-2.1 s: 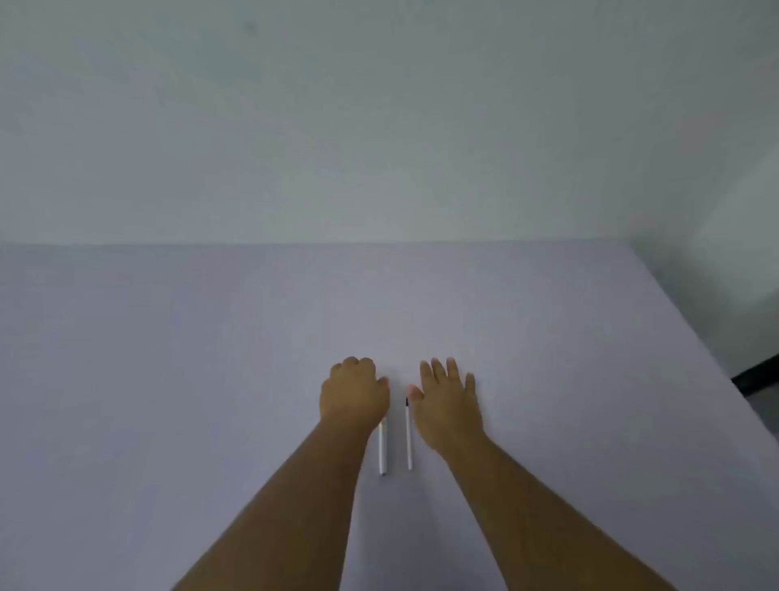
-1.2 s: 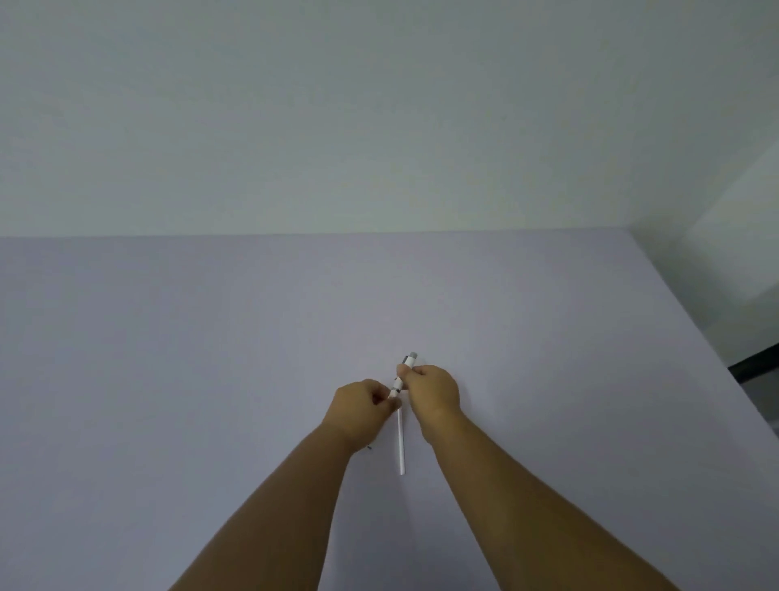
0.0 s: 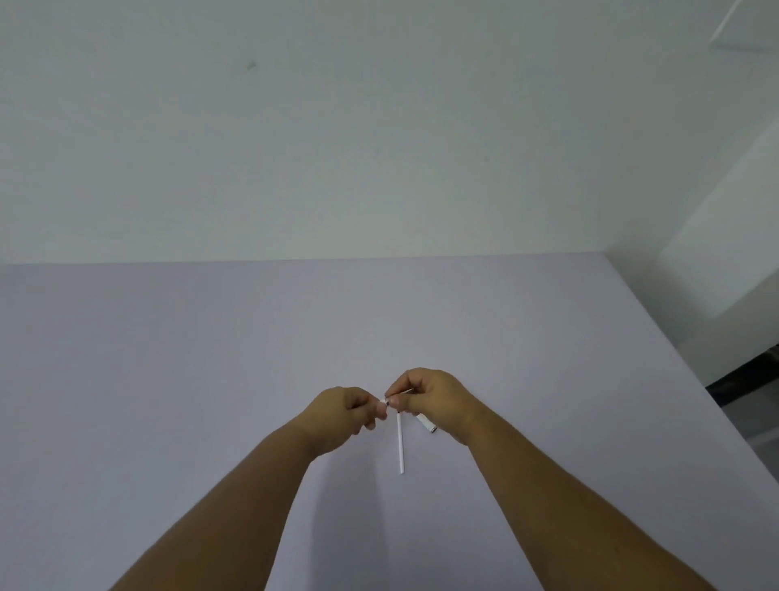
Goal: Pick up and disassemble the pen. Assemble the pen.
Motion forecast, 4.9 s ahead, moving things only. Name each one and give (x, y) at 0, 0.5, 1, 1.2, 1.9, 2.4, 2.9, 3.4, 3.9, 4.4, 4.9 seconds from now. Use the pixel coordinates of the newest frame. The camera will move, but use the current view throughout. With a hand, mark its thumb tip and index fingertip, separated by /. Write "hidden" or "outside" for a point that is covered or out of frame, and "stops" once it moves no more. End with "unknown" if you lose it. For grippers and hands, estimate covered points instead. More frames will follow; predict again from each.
white pen barrel: (365, 408) (366, 401) (363, 395) (360, 395) (356, 400) (352, 402) (347, 412) (351, 422) (354, 427) (360, 417) (363, 427)
silver pen tip section: (398, 396) (401, 401) (399, 395) (400, 394) (391, 402) (409, 380) (415, 423) (407, 425) (404, 439) stops
clear ink refill with dark tip: hidden hidden hidden hidden hidden (382, 389) (373, 400) (376, 413) (381, 416) (445, 422) (439, 444)
left hand: (384, 403)/(385, 416) (382, 397)/(380, 408) (383, 392)/(379, 401) (380, 392)/(377, 405) (376, 396)/(373, 409) (374, 390)/(383, 391) (365, 403)/(373, 405) (368, 412)/(375, 413) (373, 417)/(379, 418) (376, 405)/(376, 410) (379, 418)/(381, 422)
right hand: (390, 399)/(387, 399) (394, 388)/(397, 400) (390, 385)/(392, 394) (390, 393)/(392, 386) (388, 389)/(390, 395) (398, 380)/(399, 378) (424, 428)/(421, 425) (407, 437)/(418, 440) (402, 415)/(403, 414) (452, 407)/(452, 415) (440, 419)/(446, 439)

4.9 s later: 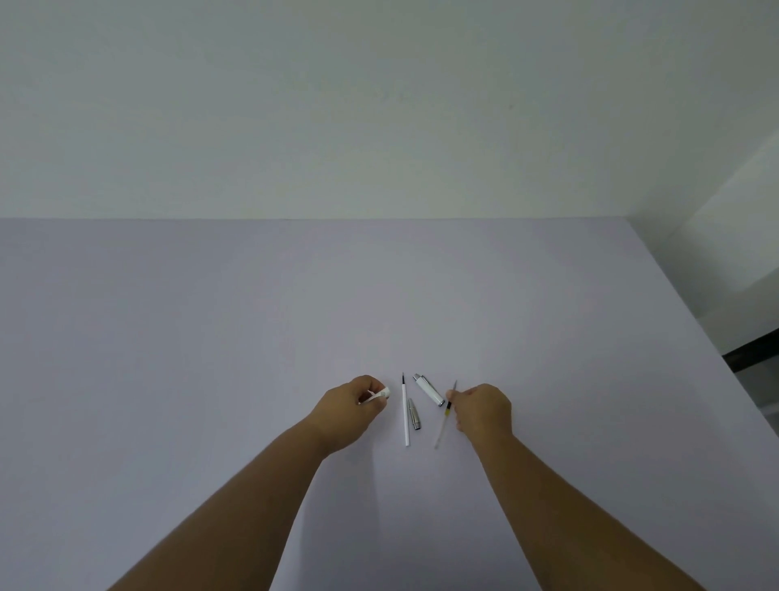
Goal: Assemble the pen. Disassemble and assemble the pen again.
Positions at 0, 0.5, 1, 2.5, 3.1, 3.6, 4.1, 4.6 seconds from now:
white pen barrel: (369, 400) (364, 392) (346, 404) (349, 408) (358, 400) (357, 395) (368, 393) (378, 393)
silver pen tip section: (414, 414) (414, 414) hidden (402, 354) (380, 375) (380, 378) (394, 379) (399, 385)
white ink refill: (405, 409) (405, 409) (391, 418) (364, 387) hidden hidden hidden hidden
left hand: (385, 390)/(386, 394) (377, 385)/(380, 385) (360, 397)/(362, 394) (364, 398)/(371, 385) (372, 394)/(372, 392) (371, 390)/(371, 387) (382, 390)/(379, 387) (388, 391)/(386, 387)
right hand: (447, 390)/(454, 411) (410, 374)/(418, 384) (396, 388)/(397, 397) (411, 345)/(409, 345) (387, 362)/(381, 355) (384, 359)/(383, 366) (387, 358)/(396, 367) (389, 356)/(404, 377)

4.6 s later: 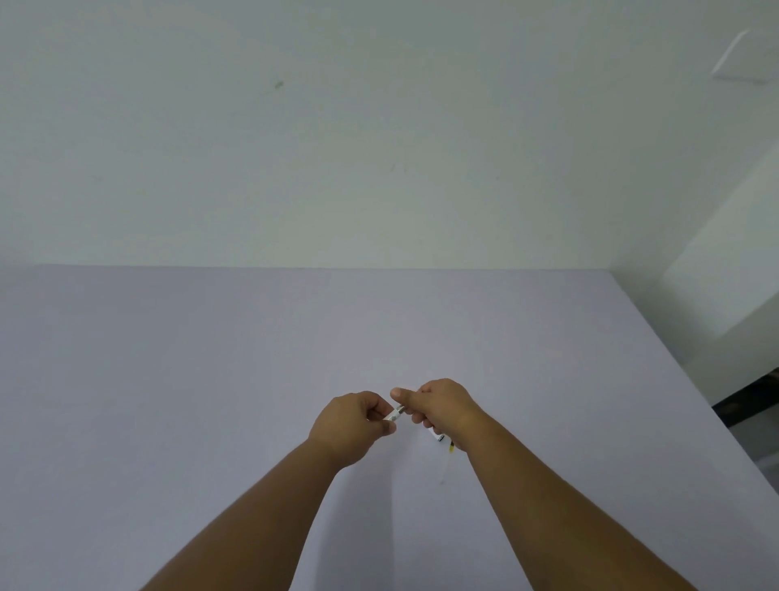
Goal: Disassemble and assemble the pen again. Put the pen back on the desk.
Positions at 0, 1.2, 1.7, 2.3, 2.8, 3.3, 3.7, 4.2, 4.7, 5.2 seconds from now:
white pen barrel: (382, 424) (388, 415) (392, 412) (391, 438) (387, 445) (386, 446) (382, 456) (396, 456) stops
white pen cap with clip: (433, 431) (433, 431) (433, 431) (427, 414) (409, 374) (400, 394) (391, 404) (396, 409) stops
silver pen tip section: (403, 408) (410, 399) (411, 394) (400, 395) (399, 403) hidden hidden hidden hidden hidden
clear ink refill with dark tip: (450, 451) (450, 451) (450, 451) (450, 451) (450, 451) (450, 451) (444, 448) (424, 447) stops
left hand: (392, 422)/(390, 419) (398, 411)/(396, 408) (399, 406)/(397, 403) (400, 424)/(394, 421) (398, 433)/(395, 426) (396, 427)/(395, 426) (391, 435)/(387, 434) (401, 436)/(393, 431) stops
right hand: (393, 389)/(406, 410) (403, 382)/(413, 403) (408, 390)/(410, 396) (420, 415)/(433, 409) (412, 362)/(406, 371) (402, 383)/(396, 390) (450, 417)/(451, 423) (423, 427)/(427, 431) stops

